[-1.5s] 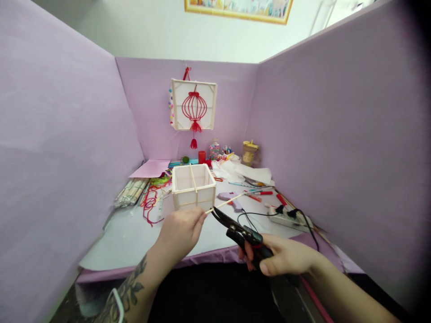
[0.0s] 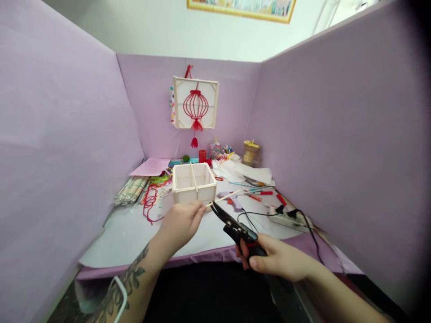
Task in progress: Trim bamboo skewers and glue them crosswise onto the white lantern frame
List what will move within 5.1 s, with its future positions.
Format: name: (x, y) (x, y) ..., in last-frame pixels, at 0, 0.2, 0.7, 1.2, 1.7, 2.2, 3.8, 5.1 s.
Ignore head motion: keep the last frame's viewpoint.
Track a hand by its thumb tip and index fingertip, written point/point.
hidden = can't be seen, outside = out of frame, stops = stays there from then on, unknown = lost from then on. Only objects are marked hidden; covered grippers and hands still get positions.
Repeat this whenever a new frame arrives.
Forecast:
bamboo skewer: (222, 198) (218, 194) (212, 191) (212, 191) (205, 187) (199, 185) (188, 190) (209, 198)
black pruning shears: (241, 233) (235, 233) (229, 232) (229, 233) (233, 232) (237, 213) (231, 176) (237, 180)
left hand: (203, 207)/(203, 215) (203, 205)/(204, 215) (203, 204)/(203, 215) (202, 205)/(204, 217) (192, 202)/(195, 210) (190, 200)/(193, 206) (184, 202)/(182, 204) (209, 214)/(205, 212)
right hand: (248, 264)/(245, 259) (238, 261)/(236, 257) (225, 255)/(227, 250) (226, 251)/(227, 246) (230, 246)/(226, 257) (234, 217)/(230, 223) (233, 178)/(235, 174) unknown

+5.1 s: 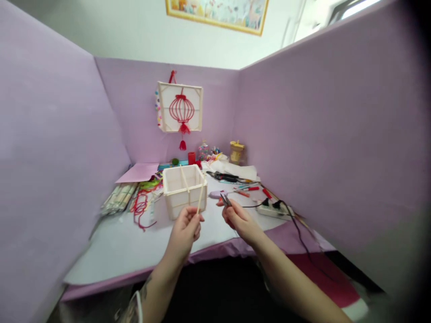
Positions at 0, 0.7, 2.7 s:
small metal snips: hidden (213, 213) (239, 197)

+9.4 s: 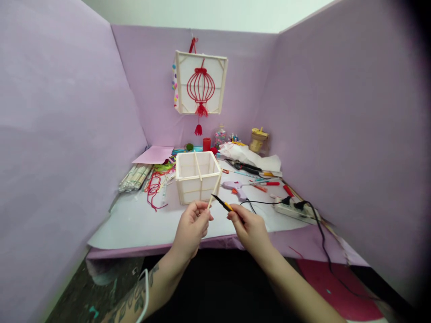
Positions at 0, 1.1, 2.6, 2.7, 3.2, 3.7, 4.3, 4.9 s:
bamboo skewer: (214, 189) (212, 192) (215, 194) (215, 194) (213, 196) (218, 195) (220, 199) (218, 199)
yellow craft knife: (227, 206) (228, 210) (224, 210) (224, 210) (243, 207) (229, 210) (236, 210) (231, 212)
left hand: (213, 209)/(207, 208) (212, 211)/(205, 210) (214, 212)/(207, 212) (214, 211)/(207, 211) (214, 215)/(207, 214) (219, 216)/(210, 214) stops
right hand: (230, 213)/(225, 209) (229, 216)/(226, 225) (229, 215)/(222, 205) (229, 214)/(221, 205) (246, 210)/(239, 200) (233, 215)/(227, 206) (241, 213)/(234, 212) (236, 216)/(230, 218)

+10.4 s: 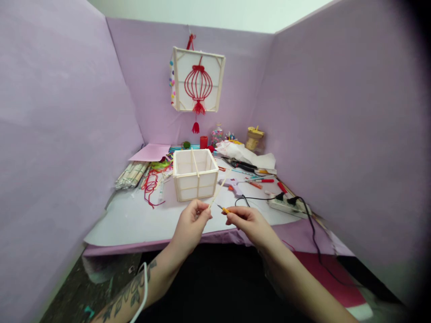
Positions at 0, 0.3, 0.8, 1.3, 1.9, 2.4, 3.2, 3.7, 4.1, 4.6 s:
yellow craft knife: (226, 211) (223, 210) (220, 207) (222, 207) (223, 206) (223, 210) (220, 204) stops
right hand: (226, 214)/(222, 217) (224, 214)/(220, 218) (223, 211)/(219, 206) (223, 212)/(218, 209) (225, 210)/(221, 205) (225, 213)/(228, 226) (222, 209)/(219, 206) (221, 211)/(217, 215) (221, 209)/(218, 205) (222, 210)/(217, 210)

